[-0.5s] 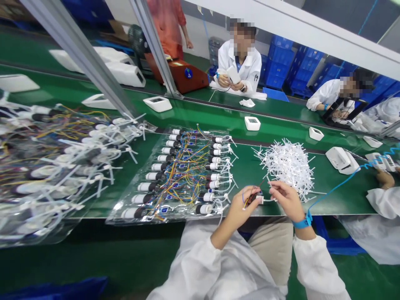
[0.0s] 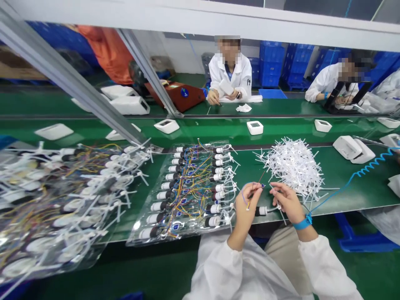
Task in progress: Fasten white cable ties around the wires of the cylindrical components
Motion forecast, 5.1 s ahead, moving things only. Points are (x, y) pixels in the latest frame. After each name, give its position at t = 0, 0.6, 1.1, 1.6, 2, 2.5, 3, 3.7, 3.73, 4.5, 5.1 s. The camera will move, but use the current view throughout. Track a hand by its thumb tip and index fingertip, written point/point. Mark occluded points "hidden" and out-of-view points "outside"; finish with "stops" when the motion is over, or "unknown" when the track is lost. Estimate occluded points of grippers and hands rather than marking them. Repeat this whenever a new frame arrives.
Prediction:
left hand: (261, 189)/(261, 189) (260, 191)/(252, 186) (263, 191)/(255, 188) (265, 189)/(264, 186) (267, 191)/(265, 189) (264, 189)/(263, 187) (266, 190)/(265, 189) stops
right hand: (271, 192)/(269, 186) (269, 191)/(267, 192) (271, 189)/(269, 190) (271, 189)/(269, 190) (271, 188)/(269, 190) (268, 191)/(267, 191) stops

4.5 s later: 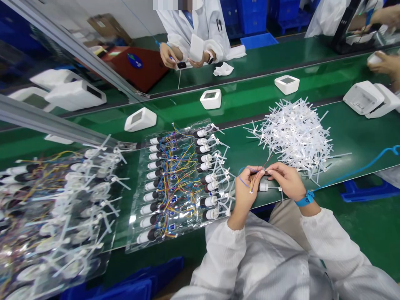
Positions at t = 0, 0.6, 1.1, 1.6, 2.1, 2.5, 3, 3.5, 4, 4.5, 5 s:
left hand: (265, 171)/(263, 171) (265, 171)/(263, 171) (266, 172)/(264, 173) (266, 173)/(263, 173) (267, 173)/(266, 172) (268, 175)/(267, 175) (264, 173)/(263, 171) (266, 174)/(263, 174) (258, 177)/(250, 165) (263, 207)/(267, 191) (256, 205)/(272, 186)
right hand: (268, 171)/(266, 173) (268, 170)/(266, 173) (267, 172)/(265, 174) (267, 173)/(266, 174) (268, 173)/(267, 174) (269, 175)/(268, 176) (269, 171)/(267, 172) (268, 173)/(265, 175) (270, 173)/(268, 173) (267, 177)/(265, 177) (266, 178)/(260, 175)

